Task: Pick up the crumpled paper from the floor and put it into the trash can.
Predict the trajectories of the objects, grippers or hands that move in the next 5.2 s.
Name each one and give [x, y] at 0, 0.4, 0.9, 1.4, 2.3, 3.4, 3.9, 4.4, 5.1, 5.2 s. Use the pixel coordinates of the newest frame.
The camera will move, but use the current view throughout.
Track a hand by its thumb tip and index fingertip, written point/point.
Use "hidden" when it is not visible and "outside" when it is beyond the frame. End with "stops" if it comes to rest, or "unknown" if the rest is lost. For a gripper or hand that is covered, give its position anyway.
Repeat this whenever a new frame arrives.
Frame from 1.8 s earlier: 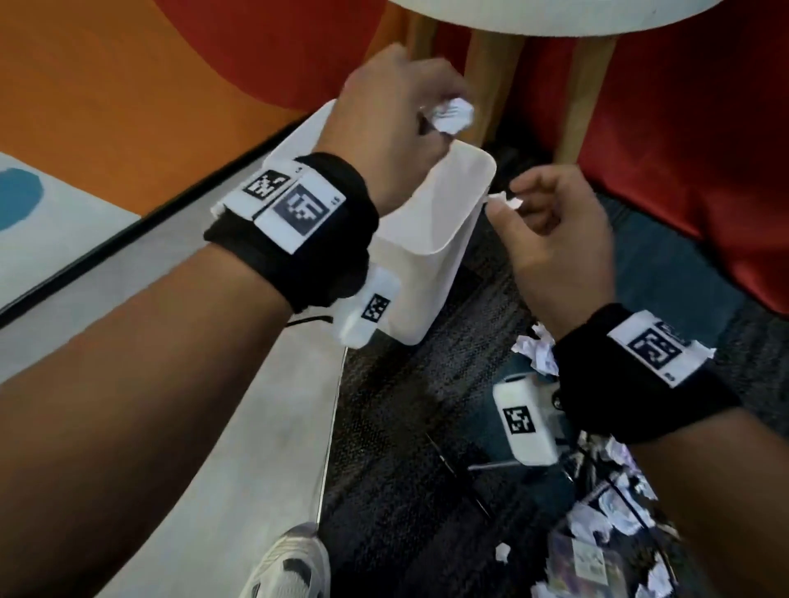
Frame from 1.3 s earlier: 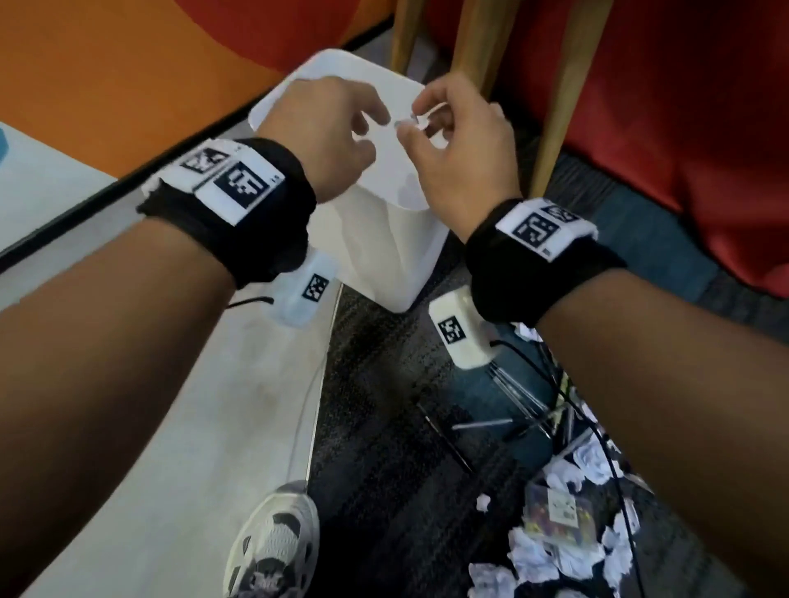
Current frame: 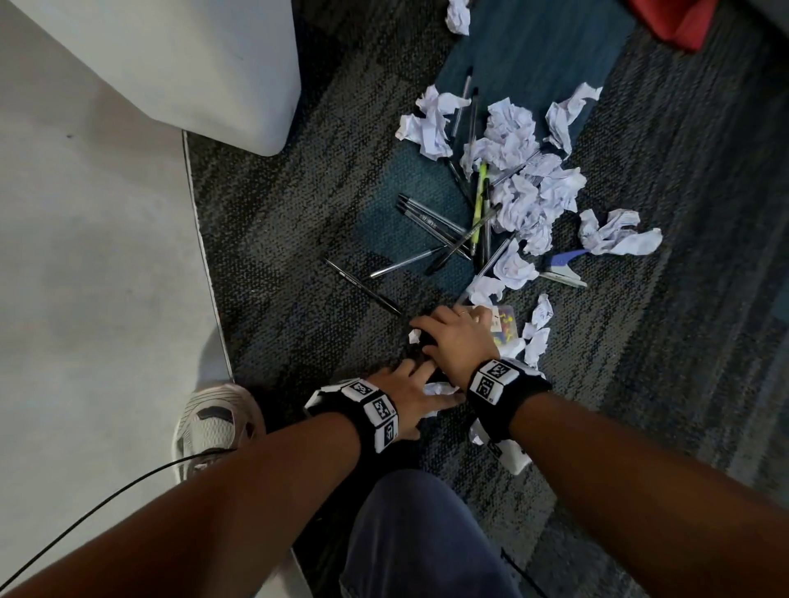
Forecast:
crumpled white paper: [438, 393] [422, 346] [387, 238] hidden hidden hidden hidden hidden hidden hidden
crumpled white paper: [461, 366] [461, 366] [461, 366] [461, 366] [461, 366] [461, 366] [461, 366] [471, 365] [409, 182] [375, 27]
crumpled white paper: hidden hidden hidden hidden hidden hidden [459, 184] [497, 239] [455, 93] hidden
left hand: [416, 435]/[463, 393] [406, 396]/[426, 388] [387, 255]/[420, 225] outside outside [365, 172]/[381, 179] [429, 286]/[442, 290] [445, 385]/[452, 379] [414, 169]/[430, 145] [394, 0]/outside
right hand: [426, 346]/[413, 320] [417, 338]/[420, 346] [401, 163]/[398, 152] outside outside [414, 133]/[432, 73] [471, 145]/[461, 144] [514, 199]/[492, 194] outside/[444, 48] outside

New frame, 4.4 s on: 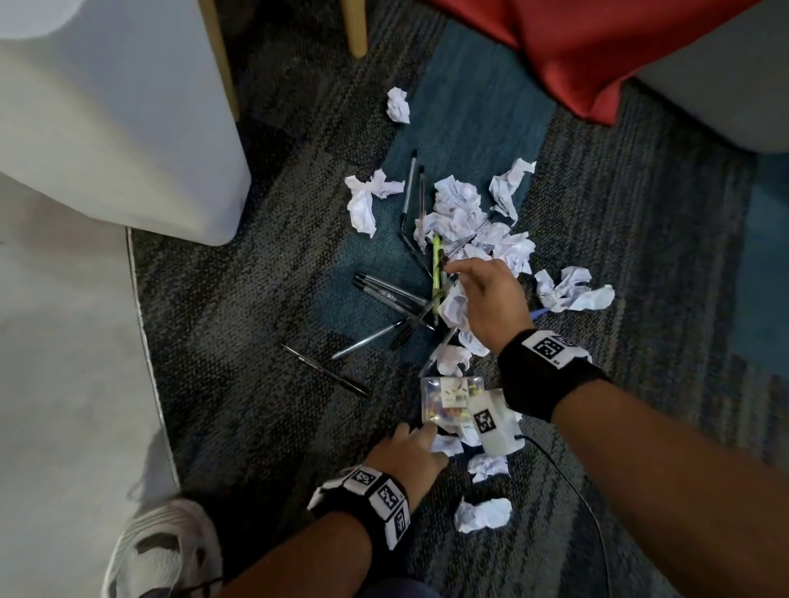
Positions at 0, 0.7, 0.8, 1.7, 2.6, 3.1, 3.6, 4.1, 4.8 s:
crumpled white paper: [446, 444] [341, 294] [274, 167] outside hidden hidden hidden hidden hidden
crumpled white paper: [456, 311] [386, 197] hidden hidden hidden hidden hidden hidden hidden
crumpled white paper: [488, 466] [488, 466] [488, 466] [488, 466] [488, 466] [488, 466] [501, 464] [497, 436] outside
crumpled white paper: [482, 514] [482, 514] [482, 514] [482, 514] [482, 514] [482, 514] [498, 516] [470, 472] [274, 65]
left hand: [421, 471]/[428, 462] [343, 287]/[362, 253] [287, 154]/[312, 119] outside [434, 291]/[443, 290] [503, 465]/[501, 461] [472, 542]/[489, 507] [460, 480]/[472, 463] [258, 62]/[312, 40]
right hand: [467, 272]/[446, 268] [366, 91]/[371, 158] outside/[332, 49] outside [479, 400]/[485, 401] [491, 489]/[497, 453] [507, 478]/[512, 465] [499, 449]/[511, 443] [314, 1]/outside

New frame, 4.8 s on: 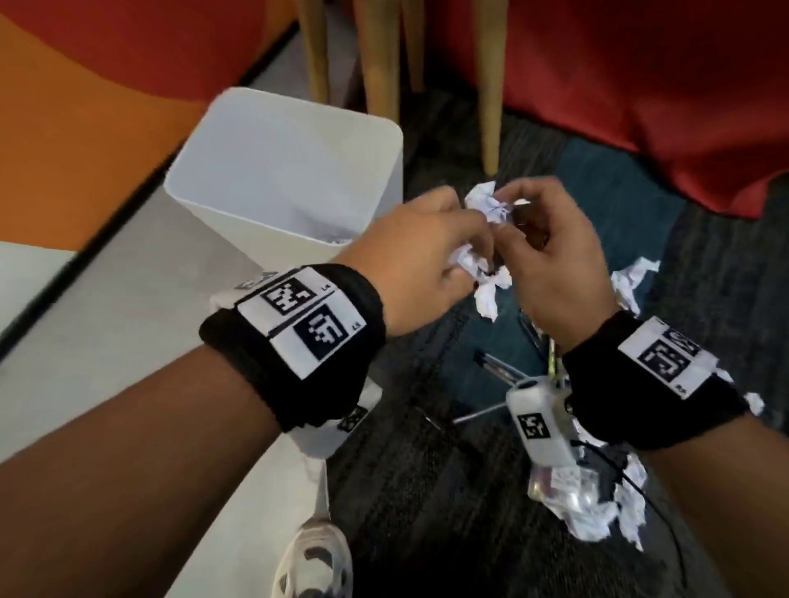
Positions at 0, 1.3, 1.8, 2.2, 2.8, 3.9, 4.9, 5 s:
twisted crumpled white paper: [489, 293] [489, 293] [489, 293] [485, 294] [464, 323] [434, 163] hidden hidden
left hand: [464, 267]/[492, 252] [422, 170]/[442, 124] [460, 322]/[475, 322] [437, 374]/[448, 378] [445, 360]/[444, 328] [323, 156]/[317, 146] [502, 243]/[518, 223] [543, 323]/[559, 314]
right hand: [492, 224]/[494, 203] [535, 266]/[530, 262] [508, 342]/[511, 324] [494, 295]/[486, 262] [463, 311]/[462, 313] [429, 168]/[438, 141] [542, 286]/[540, 300] [562, 334]/[562, 343]

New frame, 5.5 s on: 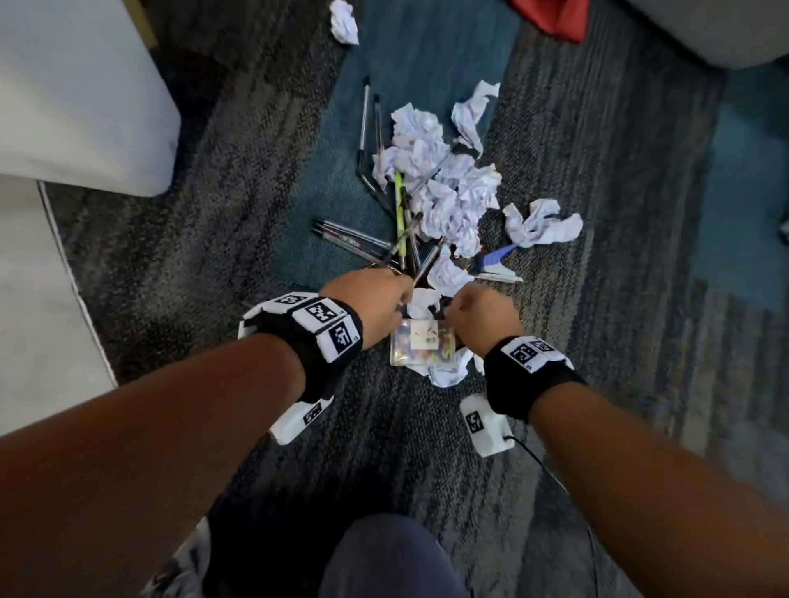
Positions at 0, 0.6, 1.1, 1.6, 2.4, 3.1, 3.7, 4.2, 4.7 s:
crumpled white paper: [423, 302] [398, 329] [378, 351] [372, 253] outside hidden hidden hidden hidden
crumpled white paper: [476, 323] [485, 318] [476, 325] [444, 239] hidden hidden hidden hidden hidden
crumpled white paper: [450, 369] [450, 369] [450, 369] [450, 369] [450, 369] [450, 369] [450, 369] [466, 350] [455, 348]
small crumpled white paper: hidden [486, 378] [486, 378] [486, 378] [486, 378] [486, 378] [486, 378] [487, 379] [508, 365]
clear box of push pins: [422, 342] [427, 350] [404, 359] stops
left hand: [399, 311]/[406, 301] [404, 332]/[442, 308] [382, 325]/[385, 321] [363, 200]/[379, 204] outside unknown
right hand: [449, 309]/[453, 313] [476, 347]/[493, 313] [467, 331]/[469, 309] [431, 248]/[438, 230] unknown

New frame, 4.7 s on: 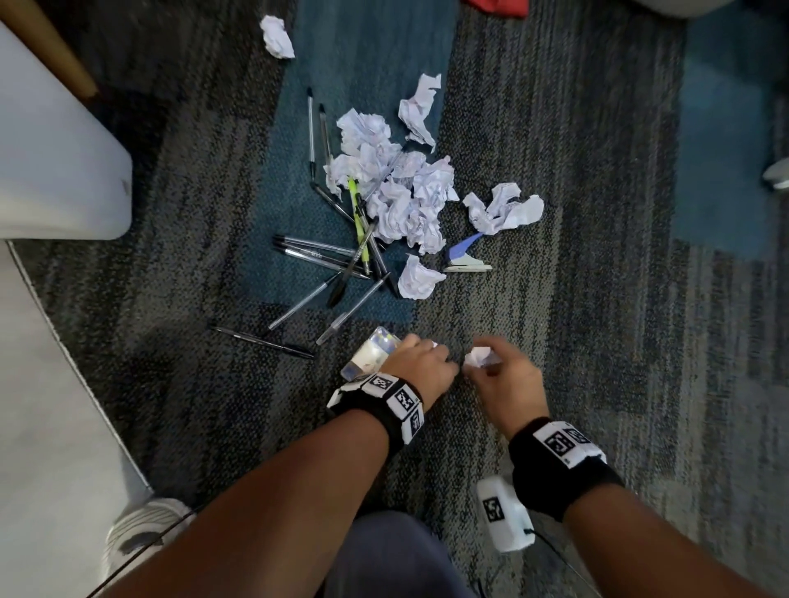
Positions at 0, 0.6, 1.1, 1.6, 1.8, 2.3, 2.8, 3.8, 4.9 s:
crumpled white paper: [432, 345] outside outside hidden hidden hidden hidden hidden hidden
small crumpled white paper: [481, 358] outside hidden hidden hidden hidden hidden hidden hidden
crumpled white paper: hidden [368, 370] [368, 370] [368, 370] [383, 368] [408, 366] [417, 363] [310, 206] hidden
left hand: [433, 382]/[435, 382] outside unknown
right hand: [467, 367]/[471, 346] [254, 64]/outside outside [0, 1]/outside [301, 225]/[298, 219] [410, 388]/[409, 339] [435, 371]/[433, 370] [348, 234]/[310, 200] outside

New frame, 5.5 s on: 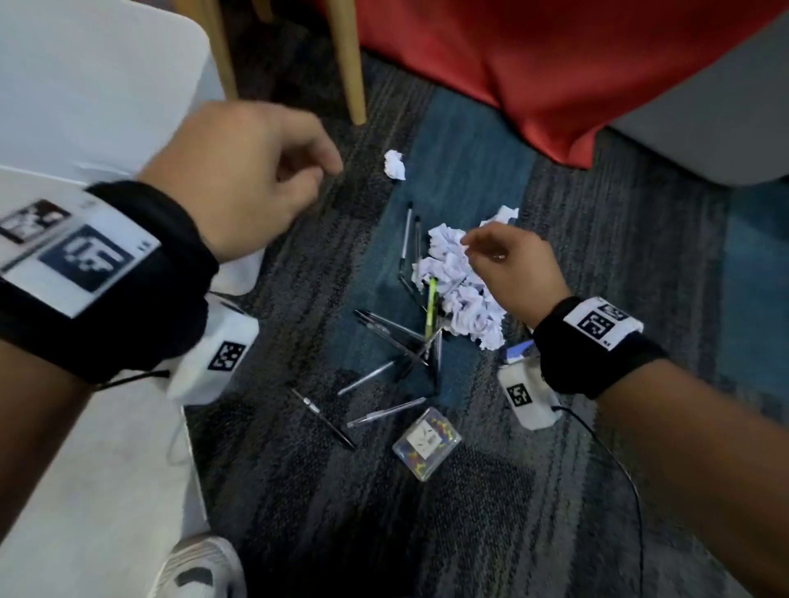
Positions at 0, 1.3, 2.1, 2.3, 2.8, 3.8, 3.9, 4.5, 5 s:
crumpled white paper: hidden [428, 326] outside outside hidden hidden hidden hidden hidden
crumpled white paper: hidden [461, 359] [124, 55] hidden hidden hidden hidden hidden hidden
crumpled white paper: hidden hidden hidden hidden hidden [435, 321] [420, 341] [404, 275] [286, 45]
crumpled white paper: hidden hidden hidden hidden hidden [437, 354] [441, 364] [427, 330] [285, 164]
left hand: [322, 171]/[342, 169] [443, 339]/[448, 312] [16, 55]/[15, 7] outside [140, 91]/[144, 1] [411, 363]/[451, 323] [406, 362]/[434, 340] [422, 283]/[409, 267] [313, 67]/[290, 35]
right hand: [472, 256]/[460, 248] [450, 368]/[456, 340] [104, 87]/[95, 27] [82, 129]/[91, 77] [354, 279]/[355, 266] [446, 373]/[431, 359] [449, 368]/[440, 360] [420, 331]/[428, 318] [266, 160]/[269, 142]

